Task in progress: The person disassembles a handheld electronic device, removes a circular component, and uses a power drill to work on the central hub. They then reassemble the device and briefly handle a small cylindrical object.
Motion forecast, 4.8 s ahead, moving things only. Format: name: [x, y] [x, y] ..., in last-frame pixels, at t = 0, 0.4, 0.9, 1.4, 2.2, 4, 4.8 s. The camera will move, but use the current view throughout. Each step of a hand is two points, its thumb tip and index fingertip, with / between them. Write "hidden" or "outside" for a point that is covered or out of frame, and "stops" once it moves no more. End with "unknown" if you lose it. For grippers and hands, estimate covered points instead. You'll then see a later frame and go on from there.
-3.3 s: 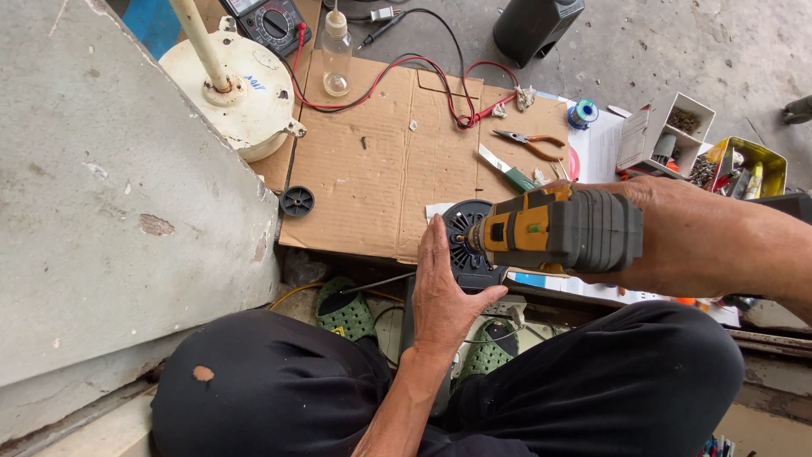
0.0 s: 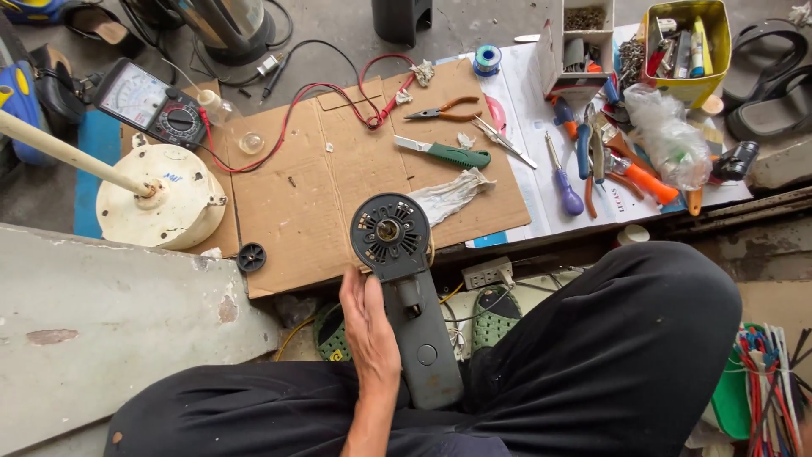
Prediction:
fan motor on dark grey stand: [406, 286] [401, 283] [403, 283] [405, 279] [483, 215] [680, 112] [604, 80]
white power strip: [487, 273] [487, 273] [487, 273] [487, 273] [487, 273] [453, 294] [440, 295]
left hand: [375, 285]/[353, 268] [426, 290]/[400, 285] [415, 323]/[392, 286] [434, 314]/[385, 302] [374, 288]/[401, 317] [437, 287]/[435, 285] [457, 296]/[465, 300]
right hand: [747, 334]/[740, 305] [468, 267]/[462, 244] [420, 327]/[415, 286] [388, 301]/[408, 296] [496, 225]/[505, 199] outside outside

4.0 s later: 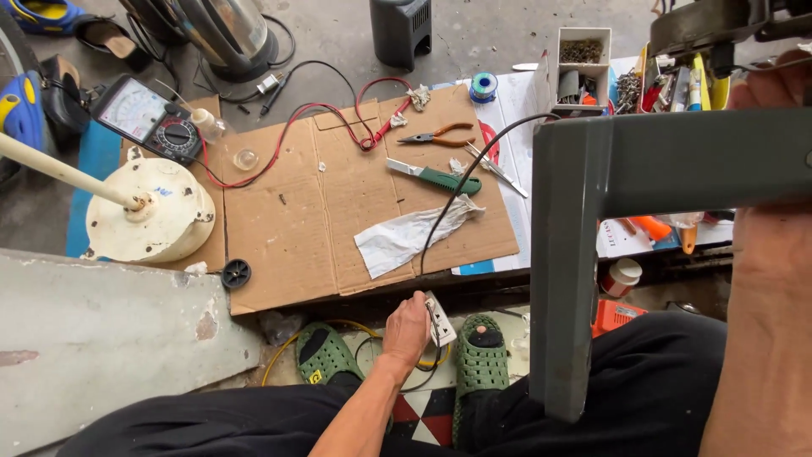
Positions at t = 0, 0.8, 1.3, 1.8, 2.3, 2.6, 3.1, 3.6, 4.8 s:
fan motor on dark grey stand: [660, 159] [577, 127] [614, 138] [423, 204] [299, 231] [328, 249] [356, 257] [387, 272] [367, 262]
white power strip: [438, 320] [421, 323] [421, 323] [421, 323] [421, 323] [421, 323] [421, 323] hidden hidden
left hand: [424, 310]/[422, 308] [443, 322]/[451, 326] [377, 277]/[369, 298] [321, 259]/[351, 224] [331, 292]/[206, 265] [378, 299]/[262, 278] [416, 311]/[331, 297] [306, 282]/[305, 276] [324, 249]/[322, 238]
right hand: outside/[809, 67] [716, 48]/[687, 37] [753, 63]/[696, 56] [494, 156]/[464, 142] [319, 187]/[307, 209] [330, 220]/[323, 237] [349, 235]/[343, 249] [395, 294]/[375, 246] [354, 299]/[400, 223]

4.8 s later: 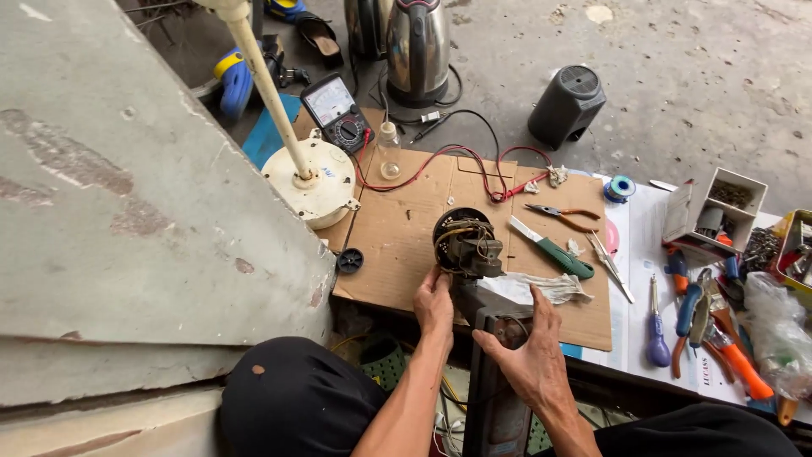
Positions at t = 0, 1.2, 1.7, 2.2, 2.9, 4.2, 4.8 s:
fan motor on dark grey stand: [485, 305] [481, 299] [478, 300] [474, 298] [471, 303] [425, 270] [460, 284]
left hand: [443, 276]/[439, 264] [437, 261]/[441, 254] [422, 241]/[422, 244] [457, 211]/[433, 208] [475, 245]/[426, 216] [430, 219]/[429, 227] [462, 208]/[455, 218]
right hand: [479, 335]/[535, 285] [482, 339]/[536, 279] [484, 337]/[540, 278] [486, 339]/[532, 264] [489, 346]/[522, 261] [575, 119]/[620, 90] [565, 116]/[597, 91]

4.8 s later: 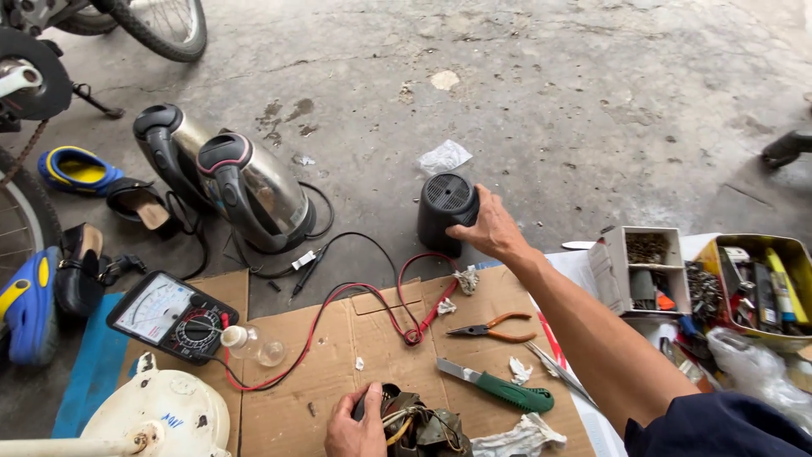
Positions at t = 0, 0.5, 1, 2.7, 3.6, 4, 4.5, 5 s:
fan motor on dark grey stand: [419, 432] outside [421, 437] stops
small orange-handled paintbrush: hidden hidden hidden [616, 278] [472, 166] [465, 169] [484, 154] [468, 170]
left hand: [376, 384]/[374, 392] [416, 372]/[407, 374] [441, 395]/[422, 367] [482, 217]/[425, 181] stops
right hand: [449, 231]/[472, 187] [684, 373]/[675, 337] outside [585, 279]/[571, 291] [466, 160]/[466, 172] [452, 163]/[460, 180] [467, 156]/[483, 162] [460, 172]/[475, 176]

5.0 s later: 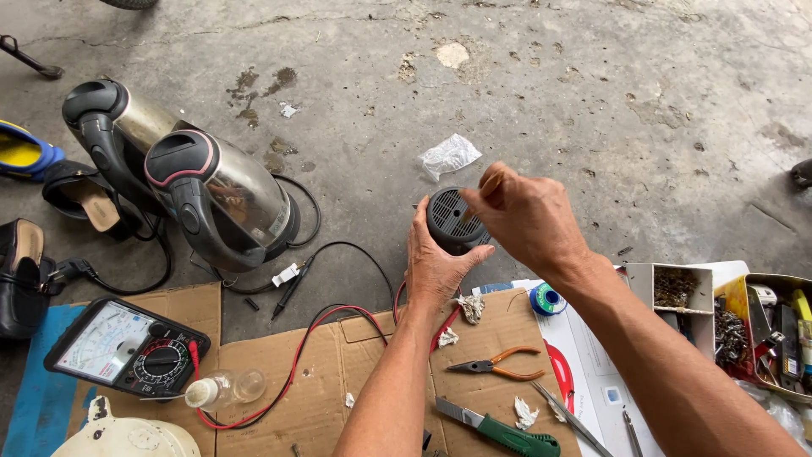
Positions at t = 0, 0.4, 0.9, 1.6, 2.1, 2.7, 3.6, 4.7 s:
black vented motor cover: [457, 221] [456, 221] [460, 224] [455, 230] [459, 221] [461, 231] [462, 221] [447, 146]
small orange-handled paintbrush: [482, 194] [483, 203] [465, 178] [445, 183] [457, 159] [451, 188] [536, 190] [636, 289]
left hand: [494, 248]/[424, 196] [493, 249]/[424, 195] [495, 251]/[426, 197] [494, 250]/[425, 197] [495, 251]/[425, 196] [495, 249]/[426, 195] [493, 249]/[426, 194] [473, 175]/[409, 124]
right hand: [472, 195]/[490, 203] [470, 200]/[486, 209] [452, 183]/[470, 187] [433, 186]/[448, 189] [450, 173]/[462, 173] [437, 186]/[452, 199] [521, 188]/[526, 195] [625, 280]/[615, 272]

